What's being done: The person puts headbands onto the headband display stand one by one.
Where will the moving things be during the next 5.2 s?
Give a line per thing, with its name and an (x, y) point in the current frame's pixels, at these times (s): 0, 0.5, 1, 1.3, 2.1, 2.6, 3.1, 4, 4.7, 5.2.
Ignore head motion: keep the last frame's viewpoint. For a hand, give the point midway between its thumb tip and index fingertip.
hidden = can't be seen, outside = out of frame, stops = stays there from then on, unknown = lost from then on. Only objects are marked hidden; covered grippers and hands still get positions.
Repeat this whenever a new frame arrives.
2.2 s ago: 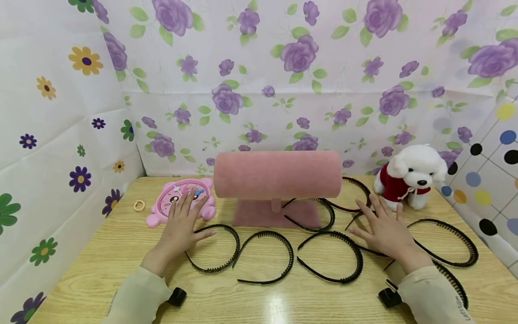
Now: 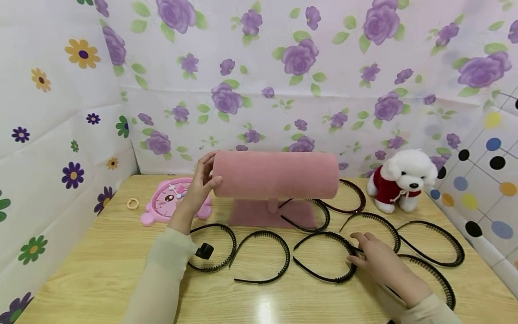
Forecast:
black toothed headband: (326, 257) (326, 257) (331, 262) (331, 257) (347, 227) (356, 188) (347, 174) (330, 172) (330, 173) (325, 172)
right hand: (343, 245) (342, 246) (345, 244) (345, 244) (355, 212) (360, 177) (342, 163) (322, 162) (323, 159) (319, 160)

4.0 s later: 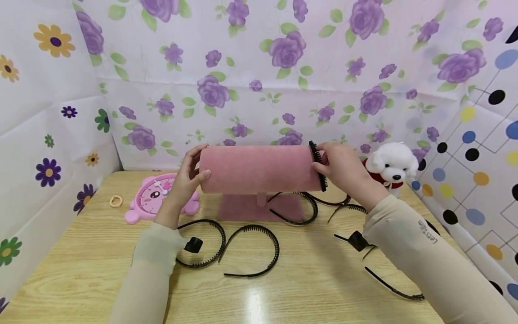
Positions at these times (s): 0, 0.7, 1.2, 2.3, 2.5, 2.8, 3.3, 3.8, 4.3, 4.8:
black toothed headband: (318, 166) (318, 167) (313, 166) (310, 168) (310, 168) (308, 170) (302, 170) (292, 171) (280, 171) (271, 172)
right hand: (310, 157) (311, 153) (307, 154) (301, 164) (301, 164) (299, 163) (293, 160) (283, 158) (272, 158) (262, 156)

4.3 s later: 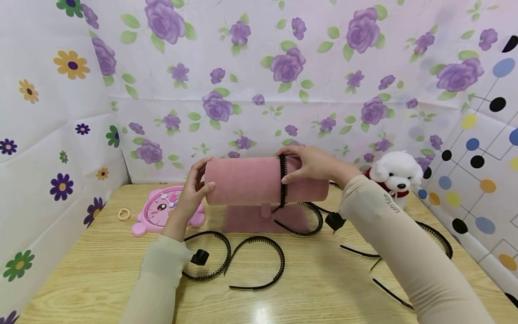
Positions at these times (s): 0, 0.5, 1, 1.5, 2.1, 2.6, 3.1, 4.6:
black toothed headband: (283, 180) (274, 181) (262, 181) (253, 182) (241, 182) (231, 182) stops
right hand: (275, 167) (265, 166) (255, 165) (245, 166) (234, 167) (226, 167) (222, 167) (273, 206)

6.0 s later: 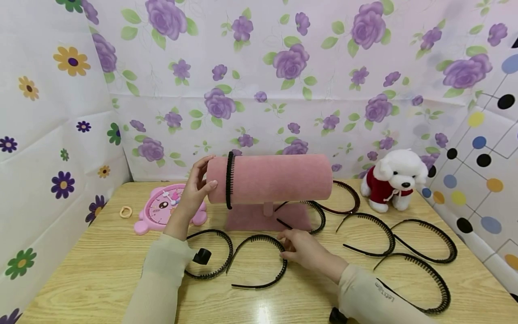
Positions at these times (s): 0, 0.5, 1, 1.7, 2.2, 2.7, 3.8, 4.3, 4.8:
black toothed headband: (258, 262) (258, 263) (267, 264) (289, 249) (317, 238) (348, 219) (337, 172) (328, 175) (322, 177)
right hand: (275, 244) (276, 244) (284, 240) (297, 227) (322, 219) (352, 201) (332, 160) (322, 165) (317, 168)

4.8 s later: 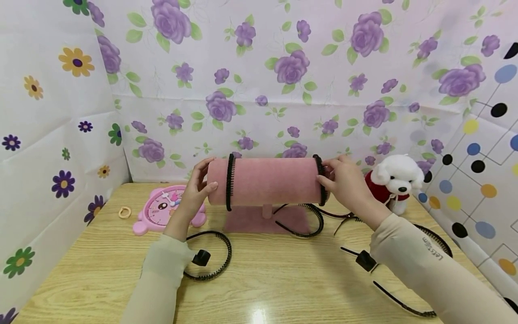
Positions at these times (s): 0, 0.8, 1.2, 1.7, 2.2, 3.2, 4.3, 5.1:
black toothed headband: (321, 179) (321, 179) (322, 179) (318, 180) (312, 181) (301, 181) (284, 181) (270, 182)
right hand: (316, 170) (315, 169) (310, 176) (308, 175) (302, 174) (290, 171) (274, 171) (261, 169)

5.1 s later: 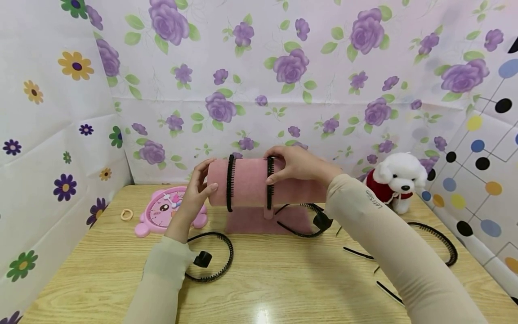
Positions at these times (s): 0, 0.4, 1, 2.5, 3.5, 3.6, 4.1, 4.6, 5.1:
black toothed headband: (270, 183) (262, 183) (252, 183) (236, 182) stops
right hand: (261, 169) (254, 169) (243, 171) (229, 169) (271, 167) (275, 169) (302, 174) (326, 174) (334, 188)

